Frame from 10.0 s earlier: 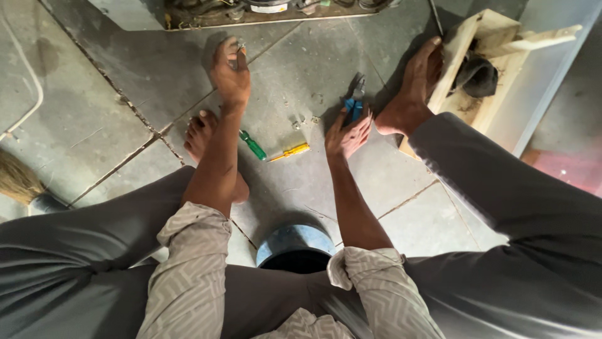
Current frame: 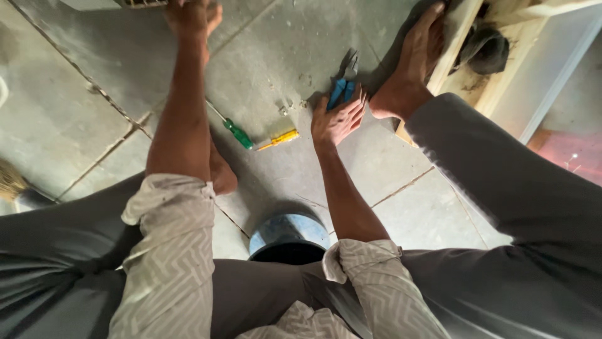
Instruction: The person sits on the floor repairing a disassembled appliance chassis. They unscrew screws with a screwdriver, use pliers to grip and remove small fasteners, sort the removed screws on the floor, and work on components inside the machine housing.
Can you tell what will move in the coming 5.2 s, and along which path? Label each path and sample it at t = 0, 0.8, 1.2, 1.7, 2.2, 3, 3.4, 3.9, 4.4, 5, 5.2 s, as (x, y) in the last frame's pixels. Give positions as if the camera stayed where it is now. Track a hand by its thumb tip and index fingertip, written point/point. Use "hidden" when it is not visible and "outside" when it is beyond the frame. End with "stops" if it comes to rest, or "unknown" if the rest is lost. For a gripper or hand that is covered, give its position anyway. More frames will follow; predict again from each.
small metal fastener: hidden hidden hidden (297, 103) (275, 81) hidden hidden hidden hidden hidden hidden
right hand: (325, 96)/(362, 85) (323, 87)/(365, 68) (304, 83)/(313, 66) (281, 102)/(290, 91) (273, 85)/(275, 73) (329, 98)/(359, 80) (327, 104)/(357, 85) stops

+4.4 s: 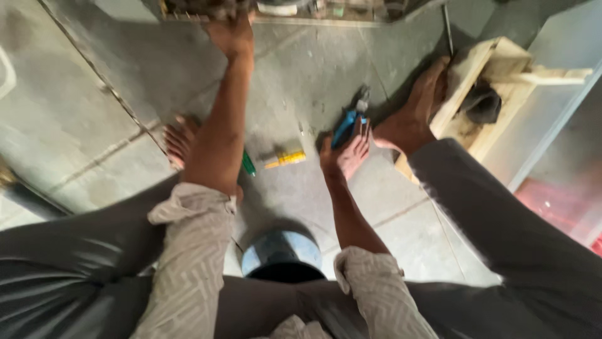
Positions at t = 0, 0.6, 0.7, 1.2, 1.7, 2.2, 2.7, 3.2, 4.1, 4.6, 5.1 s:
left hand: outside (237, 3)/(242, 3) (237, 3)/(239, 2) (231, 2)/(239, 8) (226, 5)/(225, 10) outside/(227, 8) unknown

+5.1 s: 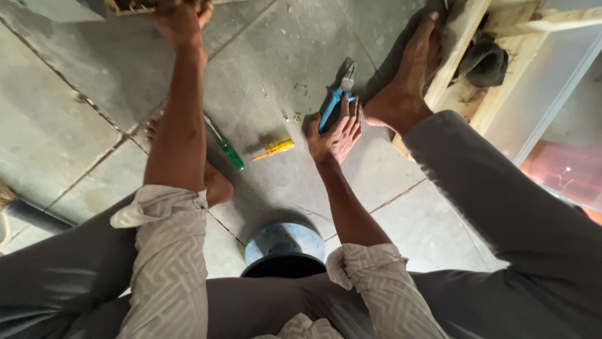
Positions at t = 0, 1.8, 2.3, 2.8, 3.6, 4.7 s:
green-handled screwdriver: (225, 145) (225, 145) (225, 145) (225, 145) (197, 59) (202, 37)
right hand: (318, 115)/(349, 96) (319, 118)/(350, 98) (321, 113)/(352, 93) (321, 108)/(352, 89) (314, 97)/(355, 75) (318, 105)/(353, 77)

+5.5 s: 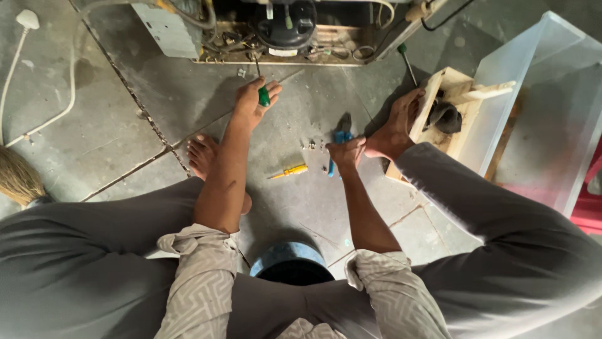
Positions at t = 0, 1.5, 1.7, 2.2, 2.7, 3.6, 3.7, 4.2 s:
blue-handled pliers: (340, 141) (300, 120) (299, 106) (296, 116) (299, 117) (315, 108) (315, 110) (312, 118)
right hand: (324, 140)/(360, 134) (310, 127)/(310, 112) (312, 121)/(314, 104) (308, 126)/(307, 109) (310, 128)/(311, 110) (323, 122)/(325, 104) (323, 123)/(326, 105) (320, 132)/(322, 116)

